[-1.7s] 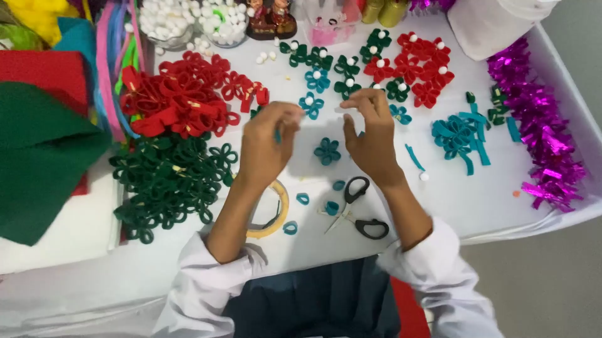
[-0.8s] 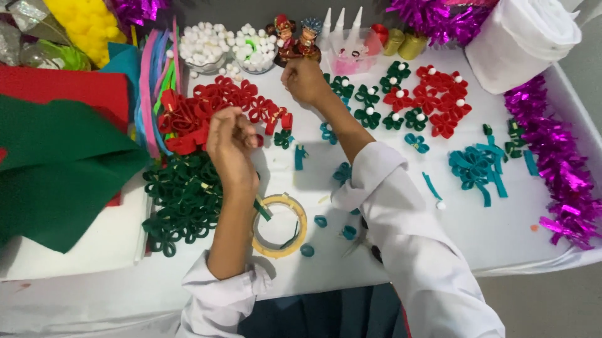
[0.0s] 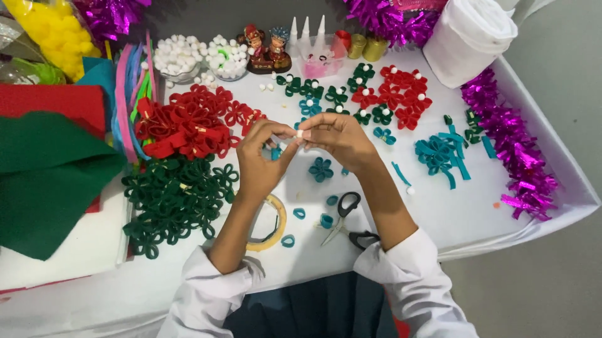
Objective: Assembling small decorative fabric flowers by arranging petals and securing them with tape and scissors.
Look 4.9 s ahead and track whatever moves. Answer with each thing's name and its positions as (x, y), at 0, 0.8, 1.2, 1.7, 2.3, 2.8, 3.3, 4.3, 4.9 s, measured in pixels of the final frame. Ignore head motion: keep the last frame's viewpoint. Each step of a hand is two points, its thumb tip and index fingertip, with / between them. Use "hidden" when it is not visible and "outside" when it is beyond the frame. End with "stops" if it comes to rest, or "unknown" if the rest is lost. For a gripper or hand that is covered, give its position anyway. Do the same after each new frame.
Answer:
small white pom-pom: (300, 134) (305, 143) (309, 143) (316, 156) (322, 168) stops
short teal felt strip: (345, 171) (345, 171) (345, 171) (345, 171) (347, 168) (348, 166) (401, 160) stops
left hand: (301, 139)/(295, 135) (295, 142)/(298, 142) (302, 143)/(305, 143) (244, 113)/(249, 120) (247, 113)/(245, 112) (250, 119)/(242, 116) (247, 118)/(240, 120) (246, 116)/(248, 116) (296, 174)/(298, 139)
right hand: (305, 135)/(299, 128) (305, 148)/(300, 138) (307, 146)/(307, 139) (336, 159)/(327, 150) (325, 172)/(319, 162) (353, 159)/(345, 156) (398, 139)/(392, 135) (323, 184)/(313, 163) (345, 177)/(336, 152)

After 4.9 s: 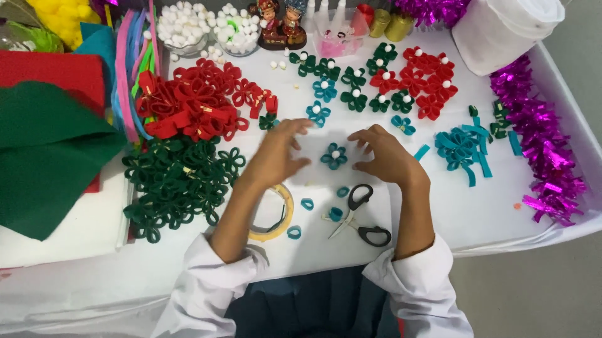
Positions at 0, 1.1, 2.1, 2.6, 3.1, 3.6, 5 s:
teal felt flower: (334, 156) (331, 160) (341, 145) (343, 124) stops
small white pom-pom: (336, 154) (335, 158) (346, 133) (351, 122) stops
left hand: (306, 163)/(311, 125) (302, 145)/(307, 113) (309, 147)/(307, 115) (309, 144)/(306, 114) (317, 135)/(326, 107) (328, 119)/(340, 100) (330, 122)/(341, 102)
right hand: (358, 169)/(349, 141) (330, 175)/(322, 149) (342, 151)/(335, 139) (337, 126)/(337, 109) (363, 134)/(356, 114) (352, 136)/(357, 124) (364, 118)/(358, 115)

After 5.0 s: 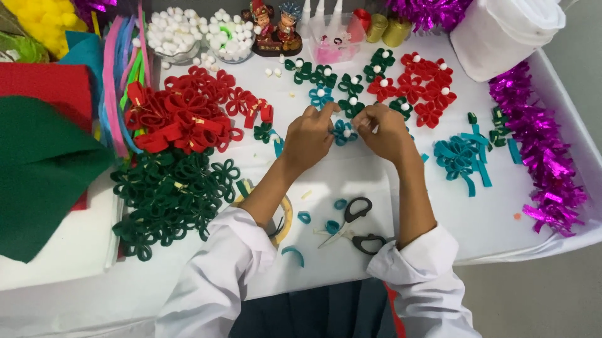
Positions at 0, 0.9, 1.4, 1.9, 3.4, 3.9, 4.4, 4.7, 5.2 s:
left hand: (327, 131)/(338, 112) (323, 134)/(339, 113) (330, 135)/(340, 113) (330, 134)/(340, 112) (336, 140)/(348, 124) stops
right hand: (361, 127)/(355, 123) (348, 148)/(355, 131) (350, 135)/(353, 128) (362, 142)/(363, 128) (360, 136)/(358, 127) (355, 133)/(349, 125) (355, 124)/(344, 112) (359, 125)/(349, 122) (359, 123)/(346, 123)

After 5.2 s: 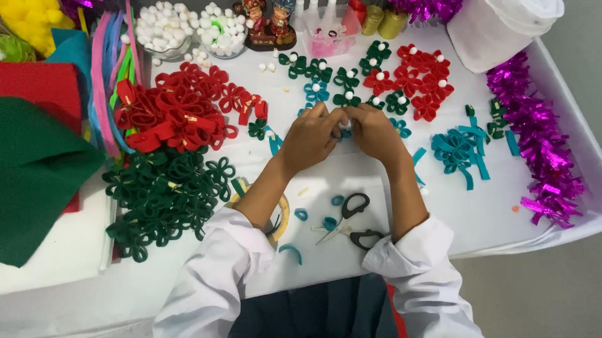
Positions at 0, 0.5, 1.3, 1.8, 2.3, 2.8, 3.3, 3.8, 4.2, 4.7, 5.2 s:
left hand: (333, 136)/(340, 123) (330, 116)/(333, 108) (325, 125)/(335, 102) (327, 124)/(333, 103) (328, 124)/(334, 104) (325, 130)/(333, 105) (330, 140)/(343, 106) (330, 140)/(342, 106) (328, 139)/(328, 132) (327, 132)/(327, 131) (333, 132)/(331, 128)
right hand: (355, 119)/(342, 118) (361, 114)/(347, 107) (349, 129)/(344, 118) (349, 131)/(345, 118) (341, 148)/(345, 121) (350, 147)/(348, 124) (355, 134)/(351, 126) (356, 133)/(349, 122) (355, 140)/(345, 117) (346, 146)/(350, 126) (348, 145)/(351, 124)

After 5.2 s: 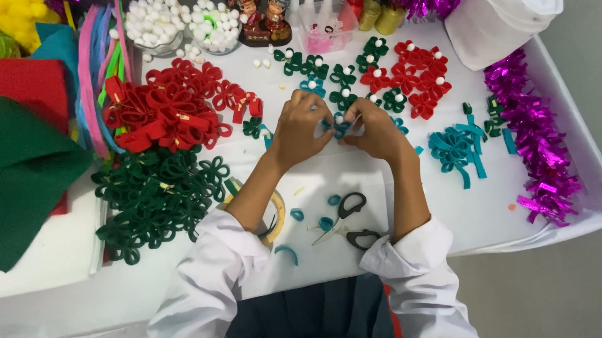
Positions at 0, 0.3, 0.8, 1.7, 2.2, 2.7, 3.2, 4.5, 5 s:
left hand: (329, 129)/(327, 126) (326, 110)/(322, 108) (323, 103)/(322, 104) (328, 112)/(325, 105) (327, 136)/(334, 98) (331, 137)/(337, 98) (335, 138)/(337, 96) (324, 134)/(330, 103) (321, 130)/(332, 104)
right hand: (344, 142)/(347, 122) (354, 136)/(360, 115) (322, 138)/(343, 103) (346, 138)/(343, 110) (355, 129)/(353, 118) (352, 122)/(348, 116) (352, 119)/(339, 106) (350, 125)/(344, 111) (349, 131)/(343, 115)

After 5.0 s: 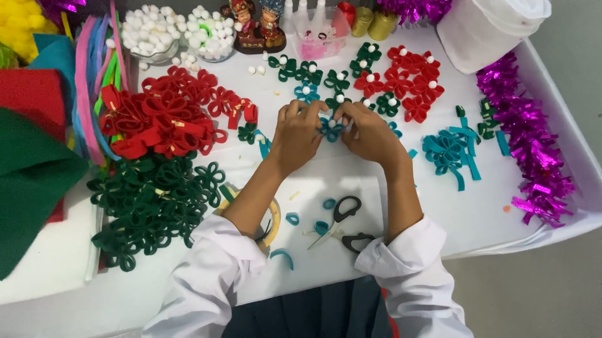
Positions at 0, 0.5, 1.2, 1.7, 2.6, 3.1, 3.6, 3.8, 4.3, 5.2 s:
teal felt strip with tape: (263, 148) (263, 148) (263, 148) (263, 148) (263, 148) (263, 148) (268, 156) (275, 150) (273, 153) (292, 142)
left hand: (316, 134)/(327, 109) (317, 133)/(328, 110) (310, 109)/(323, 101) (315, 122)/(329, 115) (214, 124)/(222, 115) (228, 132)/(219, 136) (258, 143)/(261, 143) (264, 142)/(263, 136) (266, 149)/(267, 139) (236, 143)/(242, 141)
right hand: (344, 135)/(337, 119) (341, 142)/(337, 118) (330, 111)/(331, 97) (331, 109)/(330, 113) (367, 170)/(359, 163) (383, 160)/(379, 140) (299, 141)/(295, 138) (294, 153)/(280, 140) (281, 161)/(272, 159) (296, 149)/(297, 146)

